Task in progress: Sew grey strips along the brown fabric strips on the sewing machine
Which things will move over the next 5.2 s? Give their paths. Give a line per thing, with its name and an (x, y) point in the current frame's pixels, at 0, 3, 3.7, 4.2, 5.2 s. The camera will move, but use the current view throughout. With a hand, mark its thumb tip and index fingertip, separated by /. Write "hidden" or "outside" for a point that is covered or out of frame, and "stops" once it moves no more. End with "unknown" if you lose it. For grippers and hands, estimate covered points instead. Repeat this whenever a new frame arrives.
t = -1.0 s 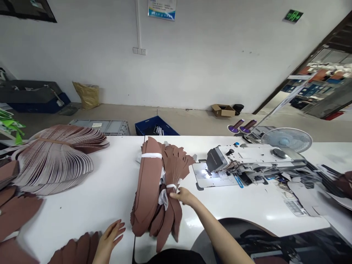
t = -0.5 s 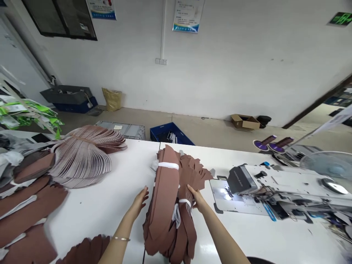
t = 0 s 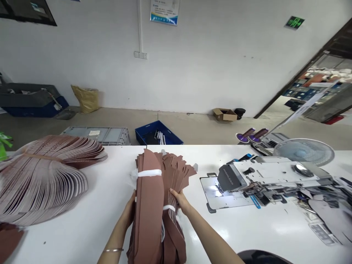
tied bundle of wide brown fabric strips: (149, 205) (105, 215) (92, 223) (104, 216) (112, 211)
fanned bundle of narrow brown fabric strips: (174, 205) (134, 199) stops
right hand: (171, 188)/(174, 185) (112, 202)/(129, 184) (94, 228)/(106, 201) (110, 193)/(127, 177) (119, 193)/(130, 182)

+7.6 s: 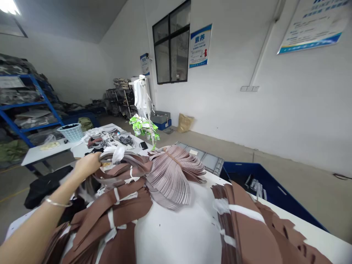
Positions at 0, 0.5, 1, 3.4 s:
knotted bundle of curved brown fabric strips: (107, 165) (172, 230) hidden hidden

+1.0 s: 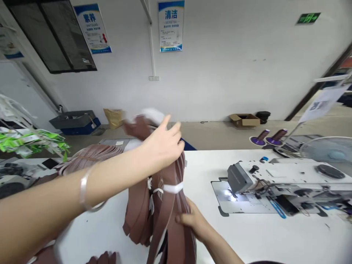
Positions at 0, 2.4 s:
left hand: (167, 156)/(173, 154) outside
right hand: (179, 223)/(170, 201) outside

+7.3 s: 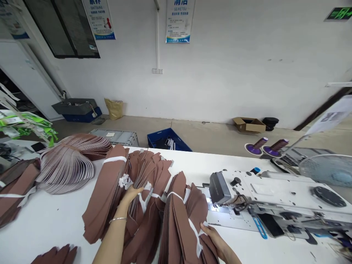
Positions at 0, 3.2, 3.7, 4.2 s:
knotted bundle of curved brown fabric strips: (136, 198) (129, 200) stops
double bundle of brown and grey strips: (186, 224) (182, 230) (170, 221) (152, 207)
left hand: (142, 186)/(139, 185) (102, 176)/(105, 177) (106, 175)/(107, 175) (104, 176)/(107, 173)
right hand: (201, 224)/(197, 226) (182, 197)/(184, 200) unknown

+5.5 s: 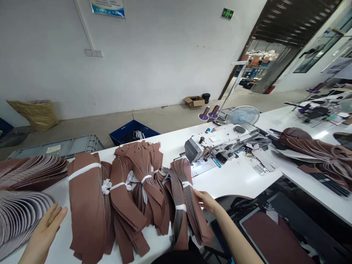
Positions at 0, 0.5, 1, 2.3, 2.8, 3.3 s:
double bundle of brown and grey strips: (186, 202) (185, 201) (168, 193) (181, 206) (180, 208) (177, 204)
right hand: (192, 189)/(192, 196) (187, 179)/(185, 183) (160, 159)/(159, 159) (183, 194)/(181, 193) (178, 206)/(184, 210) (181, 203)/(182, 206)

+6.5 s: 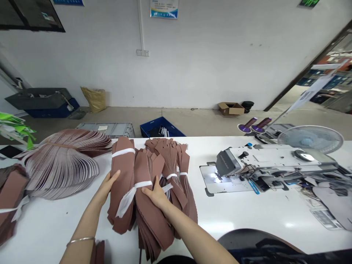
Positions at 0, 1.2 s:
double bundle of brown and grey strips: (150, 198) (132, 185)
right hand: (143, 190)/(157, 176) (153, 190)/(153, 182)

